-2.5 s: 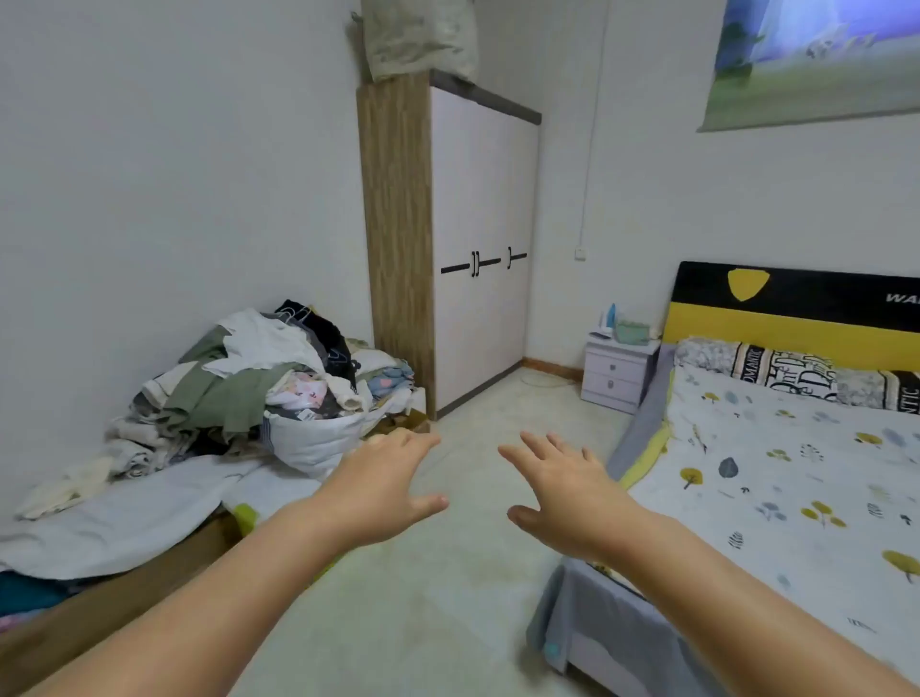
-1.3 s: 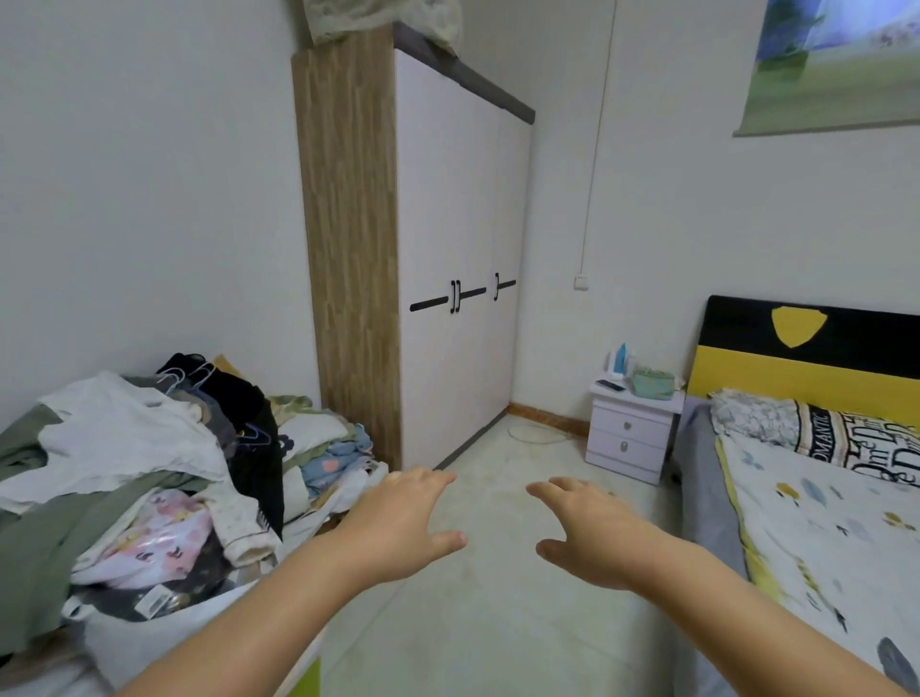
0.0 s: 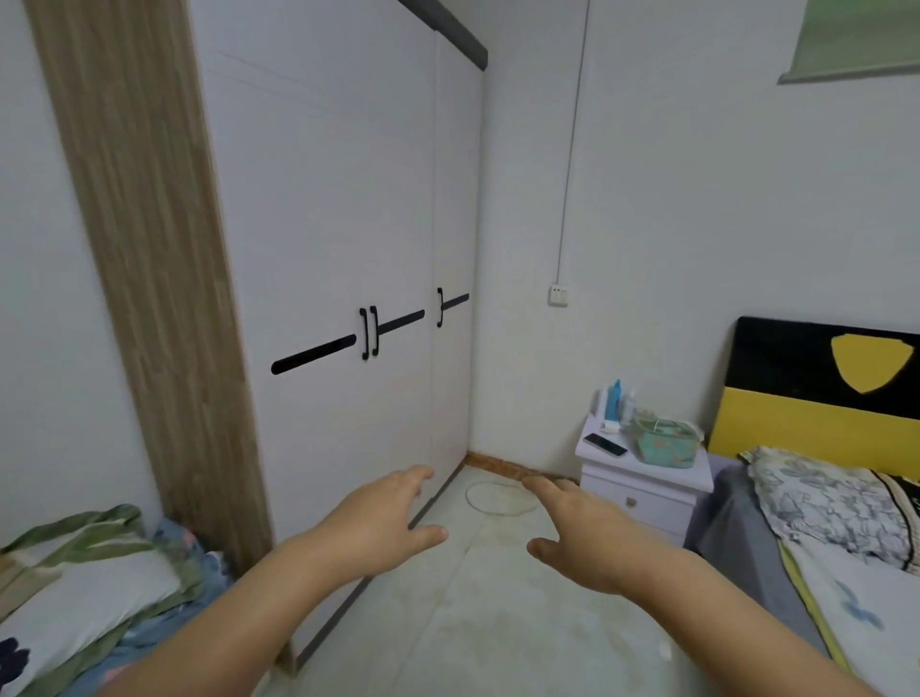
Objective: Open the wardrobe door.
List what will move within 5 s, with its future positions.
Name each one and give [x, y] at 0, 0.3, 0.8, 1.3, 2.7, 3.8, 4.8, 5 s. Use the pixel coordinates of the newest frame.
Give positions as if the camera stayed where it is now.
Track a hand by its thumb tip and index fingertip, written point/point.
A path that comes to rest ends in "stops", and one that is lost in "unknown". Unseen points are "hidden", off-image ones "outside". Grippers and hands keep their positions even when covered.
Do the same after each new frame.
white wardrobe door with black handle: [309, 313] [309, 313] [309, 313] [309, 313] [305, 299] [355, 307] [328, 338] [317, 347]
left hand: [455, 521]/[440, 457] [477, 443]/[467, 409] [504, 383]/[489, 365] [439, 353]/[426, 341] [378, 330]/[367, 321] [418, 359]/[403, 341] [386, 410]/[367, 368] [374, 429]/[349, 408]
right hand: [518, 532]/[515, 464] [515, 446]/[511, 404] [528, 381]/[518, 366] [461, 352]/[452, 342] [389, 345]/[375, 340] [420, 381]/[395, 372] [392, 439]/[354, 419] [390, 442]/[353, 425]

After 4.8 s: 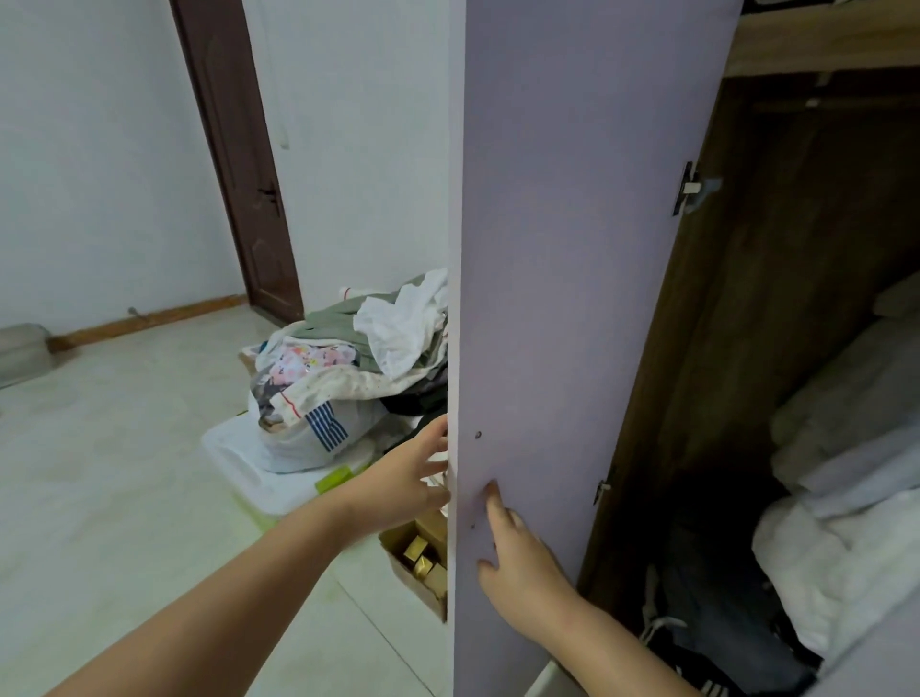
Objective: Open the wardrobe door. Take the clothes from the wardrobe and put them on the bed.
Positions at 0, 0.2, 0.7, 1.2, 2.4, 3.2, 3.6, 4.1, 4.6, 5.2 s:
white wardrobe door with black handle: [884, 654] [884, 654] [884, 654] [884, 654] outside hidden hidden hidden hidden hidden
left hand: [463, 491]/[485, 409] [425, 482]/[457, 435] [538, 539]/[557, 529] [794, 553]/[800, 542] [909, 543]/outside outside outside outside outside outside
right hand: [469, 545]/[483, 467] [467, 545]/[472, 468] [583, 593]/[566, 570] outside/[906, 605] outside unknown

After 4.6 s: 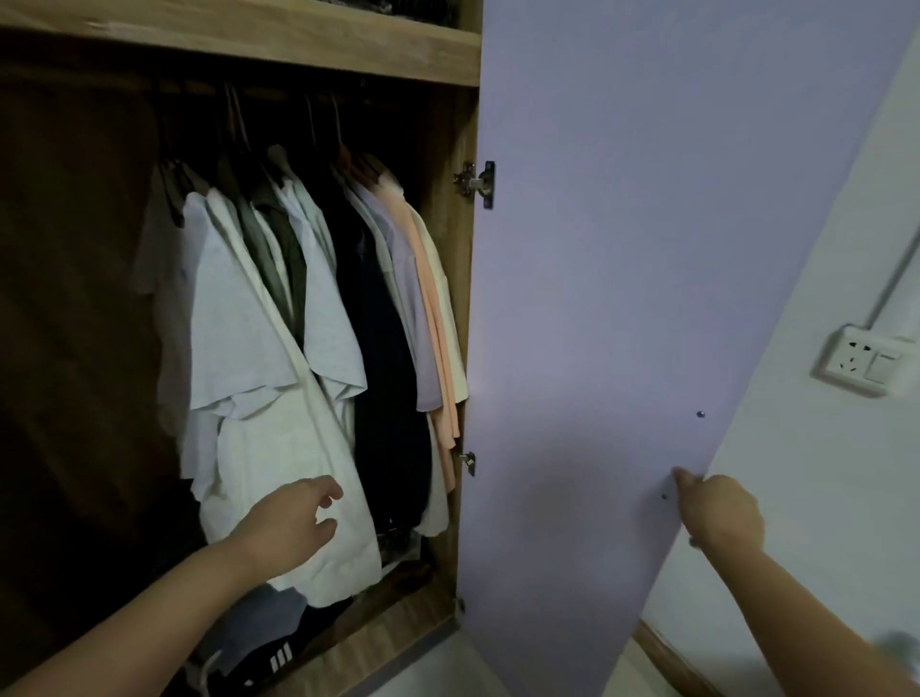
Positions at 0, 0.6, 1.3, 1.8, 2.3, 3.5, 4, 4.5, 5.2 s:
white wardrobe door with black handle: [625, 331] [623, 259] [623, 259] [623, 259] [623, 259] [623, 259] [623, 259] [623, 259] hidden
white T-shirt on black hanger: [208, 338] [208, 338] [208, 338] [219, 339] [164, 322] [331, 522] outside outside hidden
left hand: [336, 515]/[343, 488] [251, 454]/[263, 428] [161, 366]/[167, 348] [117, 321]/[117, 296] [59, 322]/[58, 293] [198, 328]/[192, 357] [361, 519]/[326, 586] outside unknown
right hand: [680, 474]/[686, 510] [446, 461]/[438, 456] [232, 303]/[227, 292] [171, 239]/[164, 230] [125, 195]/[125, 162] [422, 523]/[346, 444] outside unknown

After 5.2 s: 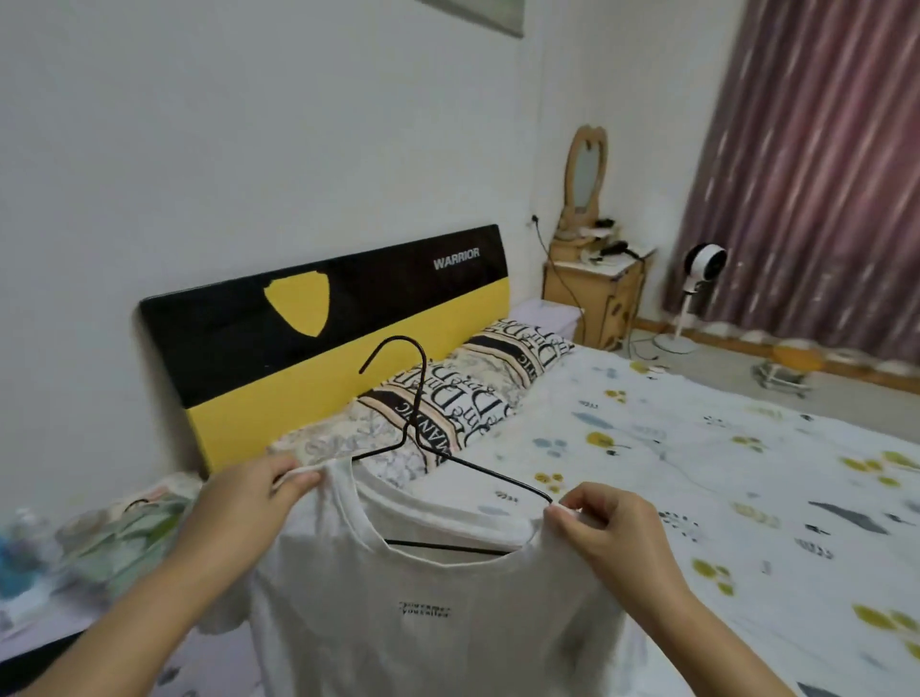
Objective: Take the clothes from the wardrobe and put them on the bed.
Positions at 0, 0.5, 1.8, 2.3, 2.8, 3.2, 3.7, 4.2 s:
white T-shirt on black hanger: [428, 618] [625, 545] [610, 538] [606, 546] [598, 498] [598, 498] [598, 498] hidden
left hand: [315, 467]/[304, 492] [539, 435]/[527, 452] [582, 465]/[576, 469] [587, 485]/[578, 479] [602, 430]/[599, 434] [579, 394]/[573, 393] [403, 401]/[395, 397] outside
right hand: [547, 509]/[557, 532] [726, 501]/[737, 513] [675, 507]/[675, 511] [669, 521]/[664, 514] [656, 458]/[651, 457] [629, 410]/[620, 408] [473, 395]/[458, 390] [97, 561]/[68, 545]

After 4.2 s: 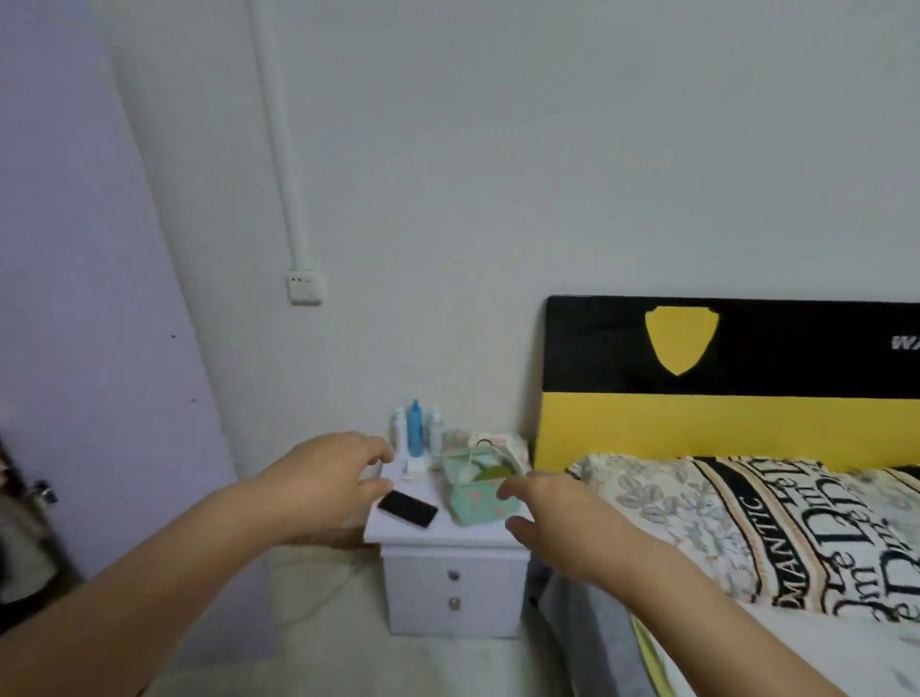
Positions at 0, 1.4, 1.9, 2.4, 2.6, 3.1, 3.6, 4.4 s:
left hand: [396, 473]/[399, 447] outside outside outside outside outside outside outside
right hand: [500, 505]/[487, 478] outside outside outside outside outside outside [79, 371]/[91, 387]

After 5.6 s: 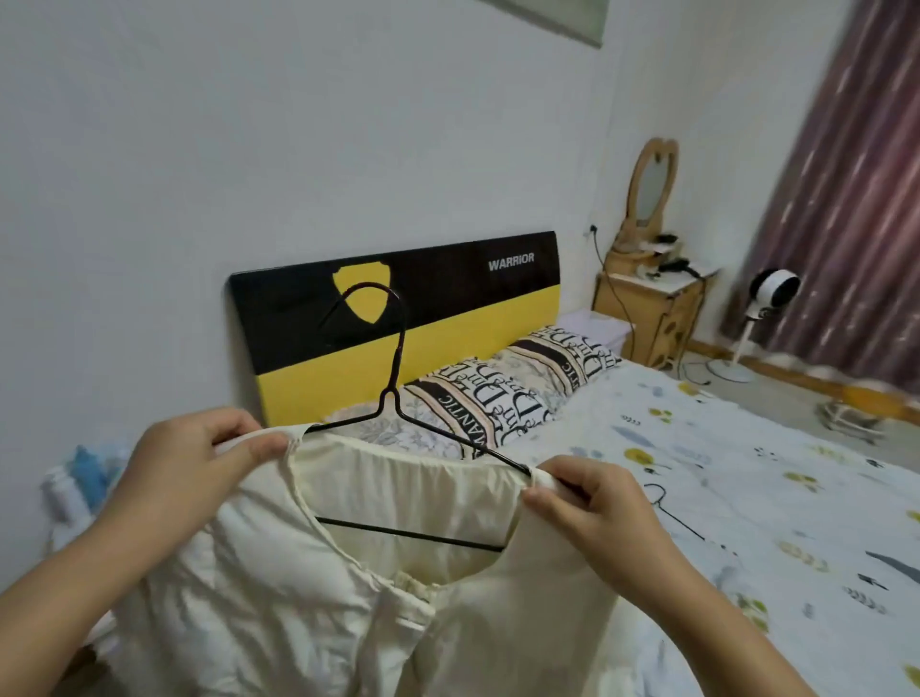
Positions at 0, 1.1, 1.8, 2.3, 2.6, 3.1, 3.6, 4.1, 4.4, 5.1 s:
cream padded jacket on black hanger: [395, 618] [652, 458] [654, 502] [631, 545] [630, 553] [602, 558] [602, 558] [602, 558] [602, 558] hidden
left hand: [285, 438]/[277, 442] [631, 378]/[615, 384] [626, 438]/[628, 438] [618, 478]/[618, 471] [618, 491]/[620, 480] [631, 451]/[625, 457] [589, 386]/[586, 388] [450, 354]/[449, 345] [343, 354]/[341, 341] outside
right hand: [520, 483]/[558, 503] [745, 440]/[754, 442] [721, 481]/[724, 484] [695, 533]/[696, 522] [683, 543]/[683, 539] [685, 482]/[686, 489] [629, 408]/[625, 406] [487, 372]/[484, 361] [387, 365]/[381, 342] [34, 521]/outside

